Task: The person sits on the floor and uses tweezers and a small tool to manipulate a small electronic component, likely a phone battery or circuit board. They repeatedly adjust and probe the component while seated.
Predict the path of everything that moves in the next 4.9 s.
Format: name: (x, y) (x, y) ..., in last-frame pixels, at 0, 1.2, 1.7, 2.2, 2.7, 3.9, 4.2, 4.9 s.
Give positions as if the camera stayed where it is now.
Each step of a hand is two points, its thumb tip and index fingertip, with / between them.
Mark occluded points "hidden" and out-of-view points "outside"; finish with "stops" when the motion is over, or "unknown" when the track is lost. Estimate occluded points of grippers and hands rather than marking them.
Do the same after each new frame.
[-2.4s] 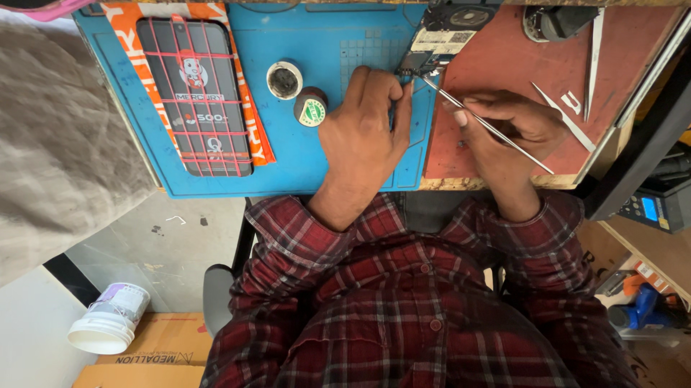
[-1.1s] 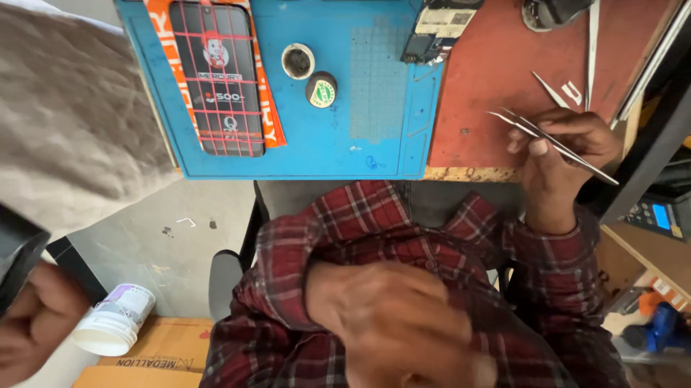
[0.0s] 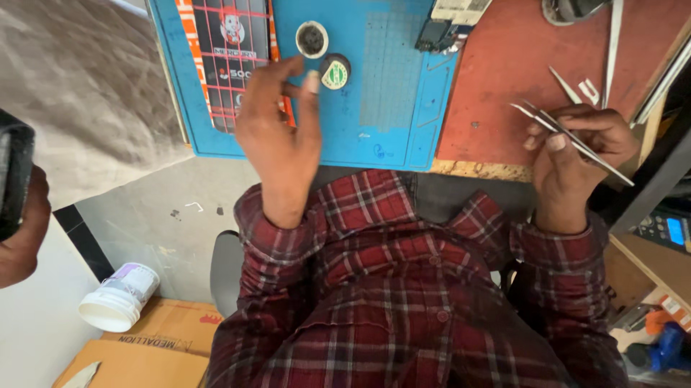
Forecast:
curved metal tweezers: (572, 141) (509, 164) (542, 193) (522, 193) (539, 188) (540, 196) (531, 197) (531, 196)
small wire spool with green label: (335, 72) (480, 248) (383, 187) (409, 198) (407, 180) (401, 180) (412, 193) (379, 171)
left hand: (312, 78)/(298, 65) (467, 263)/(480, 220) (367, 169)/(411, 171) (460, 204)/(465, 167) (447, 182)/(448, 174) (445, 185)/(444, 181) (451, 193)/(454, 187) (422, 161)/(420, 158)
right hand: (556, 133)/(565, 124) (479, 189)/(479, 146) (512, 185)/(498, 179) (469, 173)/(473, 176) (473, 178)/(486, 174) (462, 195)/(487, 181) (462, 189)/(477, 186) (533, 235)/(516, 163)

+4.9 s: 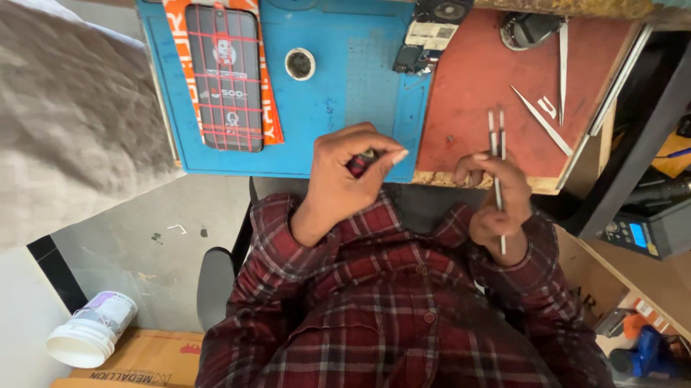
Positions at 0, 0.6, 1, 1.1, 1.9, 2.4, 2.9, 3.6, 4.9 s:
curved metal tweezers: (499, 181) (627, 123) outside outside (690, 27) (575, 170) (465, 235) (463, 240) (466, 246)
small wire spool with green label: (362, 163) (357, 163) (362, 160) (363, 160) (364, 161) (342, 172) (327, 204) stops
left hand: (400, 154)/(399, 151) (389, 159)/(387, 159) (393, 162)/(387, 160) (393, 163)/(388, 161) (393, 163)/(388, 161) (381, 165)/(377, 165) (371, 191)/(369, 184) (373, 192)/(373, 187) (373, 197)/(373, 193)
right hand: (503, 215)/(483, 154) (593, 113)/(617, 97) outside outside outside (567, 161)/(574, 156) (446, 230)/(464, 231) (440, 238)/(458, 234) (443, 246)/(460, 240)

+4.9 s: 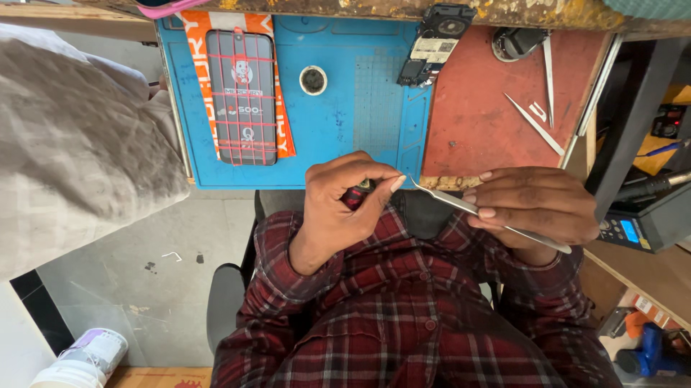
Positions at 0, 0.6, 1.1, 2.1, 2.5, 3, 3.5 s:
curved metal tweezers: (490, 216) (495, 217) (523, 152) (485, 111) stops
small wire spool with green label: (356, 194) (354, 195) (359, 180) (341, 160) (352, 166) stops
left hand: (398, 180)/(398, 175) (395, 180)/(396, 175) (397, 166)/(394, 165) (377, 148)/(374, 147) (384, 151)/(384, 150) stops
right hand: (468, 219)/(483, 212) (473, 216)/(486, 212) (501, 148)/(505, 141) (689, 183)/(675, 171) (645, 164)/(659, 144) (690, 158)/(689, 158) outside

